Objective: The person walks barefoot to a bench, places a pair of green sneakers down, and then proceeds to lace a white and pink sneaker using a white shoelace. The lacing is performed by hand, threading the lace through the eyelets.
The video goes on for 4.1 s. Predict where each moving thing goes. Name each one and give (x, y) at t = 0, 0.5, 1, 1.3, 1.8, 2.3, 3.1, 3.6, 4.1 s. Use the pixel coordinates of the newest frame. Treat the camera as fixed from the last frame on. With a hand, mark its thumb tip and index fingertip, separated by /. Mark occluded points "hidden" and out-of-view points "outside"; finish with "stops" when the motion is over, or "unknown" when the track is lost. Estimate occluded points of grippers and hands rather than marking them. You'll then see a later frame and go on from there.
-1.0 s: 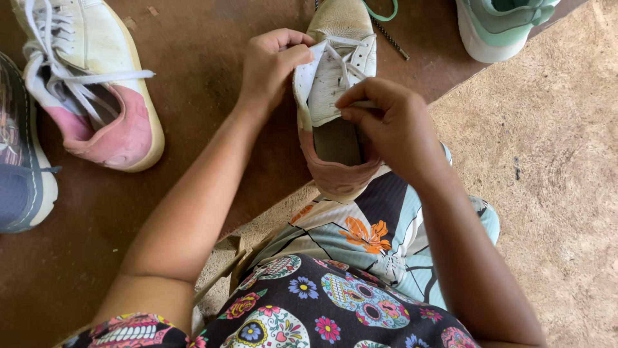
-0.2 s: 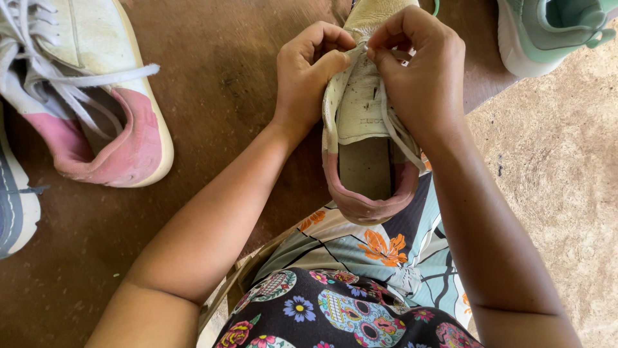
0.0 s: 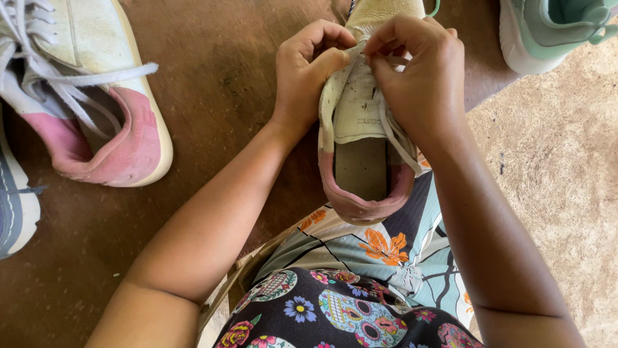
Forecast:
white and pink sneaker: (368, 118) (364, 120) (362, 120) (361, 120) (362, 118) (363, 120) (373, 121) (377, 125) (371, 132)
white shoelace: (385, 114) (379, 120) (378, 121) (376, 121) (376, 124) (381, 114) (391, 83) (390, 79) (387, 88)
left hand: (343, 54)/(350, 45) (341, 55)/(352, 44) (341, 54)/(352, 44) (340, 53)/(352, 44) (343, 51)/(354, 45) (349, 52)/(351, 50) (356, 54)/(338, 37) (359, 59)/(337, 38) (362, 64)/(371, 63)
right hand: (376, 54)/(375, 51) (369, 65)/(372, 55) (369, 62)/(376, 57) (374, 58)/(380, 54) (368, 57)/(376, 49) (377, 67)/(376, 50) (373, 49)/(369, 36) (345, 47)/(352, 40) unknown

